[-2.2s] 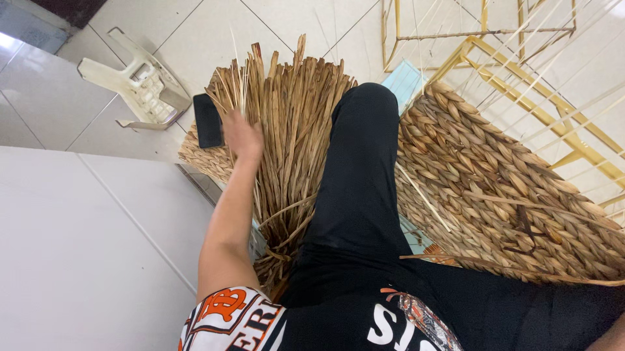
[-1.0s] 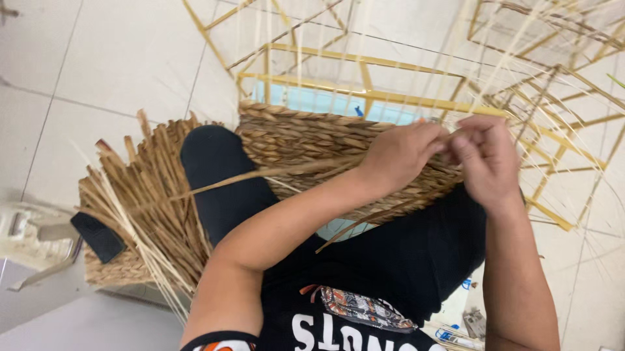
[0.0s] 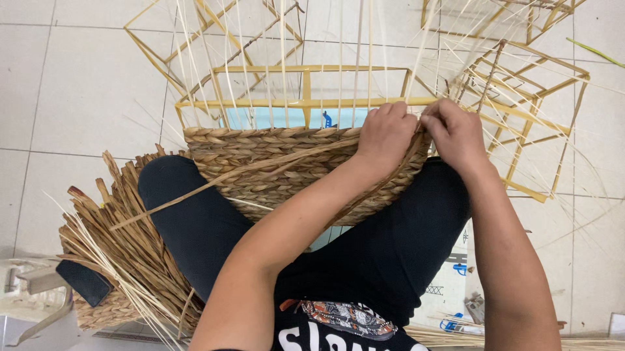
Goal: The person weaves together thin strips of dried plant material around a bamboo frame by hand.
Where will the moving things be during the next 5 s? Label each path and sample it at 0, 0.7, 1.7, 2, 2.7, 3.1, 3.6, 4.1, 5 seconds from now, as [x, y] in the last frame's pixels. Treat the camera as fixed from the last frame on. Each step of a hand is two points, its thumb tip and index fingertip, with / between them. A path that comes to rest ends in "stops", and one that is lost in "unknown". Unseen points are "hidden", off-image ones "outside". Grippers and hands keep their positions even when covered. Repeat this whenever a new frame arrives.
long tan dried plant strip: [264, 164] [255, 168] [356, 107] [377, 158] [433, 71] [271, 158] [256, 145] [282, 119] [265, 148]
short brown dried plant strip: [376, 190] [330, 195] [311, 111] [304, 81] [309, 117] [278, 94] [285, 98] [396, 207] [361, 203]
left hand: [410, 128]/[408, 126] [386, 129]/[386, 128] [397, 126]/[400, 126] [392, 114]/[395, 112] [379, 139]/[381, 136] [369, 119]/[369, 117] [370, 144]/[370, 141] [366, 177]/[364, 166] [367, 121]/[387, 134]
right hand: [426, 118]/[427, 117] [425, 116]/[434, 116] [413, 134]/[420, 129] [414, 133]/[414, 126] [403, 128]/[400, 120] [405, 123]/[405, 121] [388, 127]/[391, 123] [390, 126]/[396, 121] [397, 127]/[401, 120]

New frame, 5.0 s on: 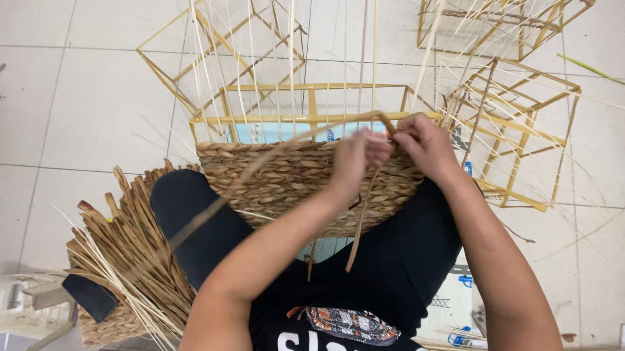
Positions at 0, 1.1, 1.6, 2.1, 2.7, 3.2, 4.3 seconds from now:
long tan dried plant strip: [269, 156] [254, 157] [243, 163] [365, 172] [434, 94] [251, 142] [345, 197]
short brown dried plant strip: [363, 210] [288, 140] [320, 107] [352, 192] [300, 161] [258, 136] hidden
left hand: [368, 129]/[387, 142] [348, 130]/[350, 128] [362, 148]/[361, 144] [377, 129]/[374, 108] [346, 141]/[347, 137] [339, 135]/[340, 130] [350, 139]/[367, 138]
right hand: [397, 135]/[401, 128] [389, 125]/[390, 128] [371, 129]/[373, 125] [383, 142]/[384, 136] [375, 144]/[371, 139] [374, 132]/[373, 128] [362, 133]/[366, 131]

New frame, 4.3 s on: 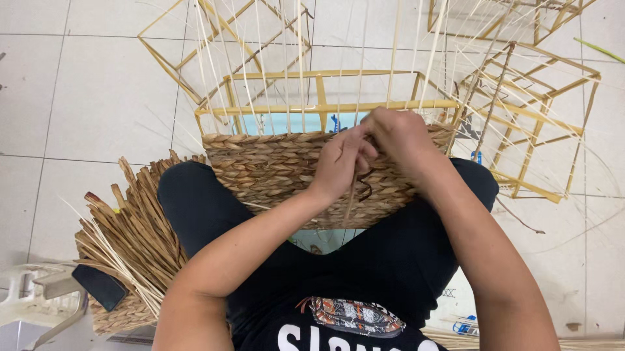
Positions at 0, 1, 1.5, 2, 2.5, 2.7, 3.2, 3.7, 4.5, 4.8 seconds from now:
long tan dried plant strip: [352, 190] [394, 48] [345, 131] [332, 113] [255, 179] [253, 179] [305, 170] [309, 168] [215, 200] [262, 189]
dried plant strip with dark curled tip: hidden hidden hidden hidden hidden hidden hidden hidden [185, 152] [261, 158]
left hand: [357, 131]/[374, 130] [340, 151]/[342, 141] [330, 132]/[332, 128] [354, 126]/[354, 114] [333, 135]/[330, 131] [337, 140]/[333, 134] [150, 196]/[154, 193] [167, 239]/[159, 235] [285, 156]/[282, 149] [358, 140]/[354, 136]
right hand: [369, 125]/[373, 123] [371, 122]/[365, 116] [355, 138]/[359, 127] [368, 131]/[375, 128] [361, 133]/[356, 126] [362, 123]/[362, 123] [389, 112]/[390, 108] [406, 117]/[405, 109] [376, 134]/[375, 124] [383, 131]/[384, 127]

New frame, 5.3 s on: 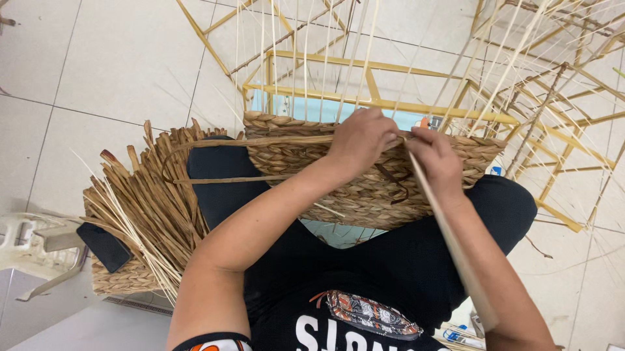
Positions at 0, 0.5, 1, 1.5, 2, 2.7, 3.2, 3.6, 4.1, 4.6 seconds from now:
long tan dried plant strip: [278, 177] [286, 175] [277, 115] [356, 59] [305, 49] [426, 76] [352, 111] [296, 137] [283, 137] [359, 64]
dried plant strip with dark curled tip: [283, 140] [292, 138] [281, 142] [281, 148] [278, 156] [273, 167] [278, 118] [300, 50] [302, 161] [303, 182]
left hand: [394, 138]/[390, 136] [390, 138]/[391, 133] [378, 122]/[379, 120] [382, 116]/[386, 101] [383, 130]/[388, 117] [377, 144]/[378, 140] [362, 127]/[365, 122] [383, 121]/[381, 109] [379, 115]/[372, 117] [369, 123]/[366, 122]
right hand: [409, 151]/[409, 144] [413, 121]/[417, 119] [413, 125]/[421, 124] [401, 132]/[405, 130] [397, 131]/[396, 128] [400, 121]/[397, 115] [379, 134]/[383, 122] [391, 124]/[394, 122] [394, 117]/[396, 113] [392, 120]/[397, 116]

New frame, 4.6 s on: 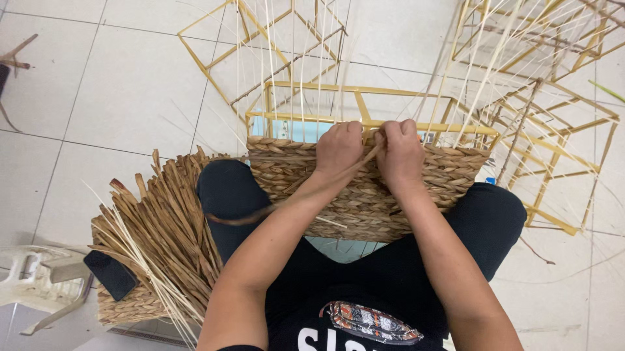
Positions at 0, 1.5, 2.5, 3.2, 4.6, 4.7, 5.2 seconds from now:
long tan dried plant strip: [344, 83] [354, 77] [294, 144] [278, 147] [273, 79] [269, 93] [276, 114]
dried plant strip with dark curled tip: [298, 197] [431, 142] [336, 161] [245, 152] [234, 153] [235, 154] [240, 154]
left hand: [358, 137]/[355, 136] [330, 170]/[331, 169] [223, 150]/[225, 145] [357, 162]/[351, 152] [354, 133]/[359, 120] [359, 129]/[359, 122] [359, 155]/[353, 138]
right hand: [379, 133]/[383, 129] [339, 148]/[352, 152] [388, 147]/[388, 131] [389, 141]/[381, 134] [367, 146]/[372, 137] [367, 147]/[371, 139] [368, 148]/[356, 137]

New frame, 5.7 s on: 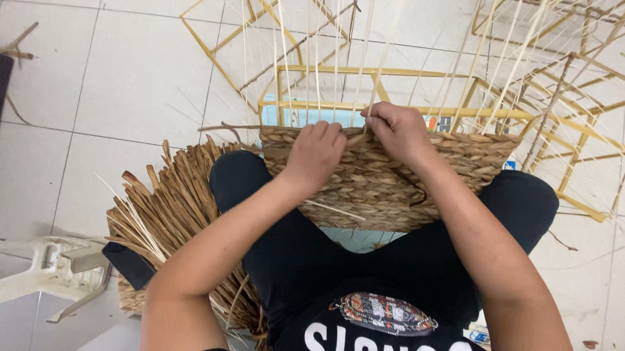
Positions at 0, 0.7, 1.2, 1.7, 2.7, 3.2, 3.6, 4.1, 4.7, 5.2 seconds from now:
long tan dried plant strip: [269, 127] [309, 131] [296, 212] [301, 187] [344, 140] [257, 176] [276, 168] [301, 158] [332, 145] [340, 137]
dried plant strip with dark curled tip: [239, 139] [198, 118] [309, 66] [254, 60] [277, 134] [255, 141] [254, 143] [284, 160] [259, 172] [285, 134]
left hand: [338, 147]/[338, 139] [281, 108]/[271, 95] [336, 148]/[338, 145] [321, 119]/[335, 143] [338, 149]/[336, 145] [330, 127]/[336, 124] [328, 125]/[323, 121] [343, 127]/[338, 124] [314, 138]/[314, 134] [199, 194]/[193, 202]
right hand: [368, 119]/[367, 115] [358, 130]/[361, 126] [362, 129]/[366, 126] [364, 121]/[370, 112] [358, 135]/[360, 129] [357, 127]/[352, 124] [342, 130]/[346, 127] [353, 137]/[353, 129] [341, 116]/[341, 114] [361, 104]/[368, 94]

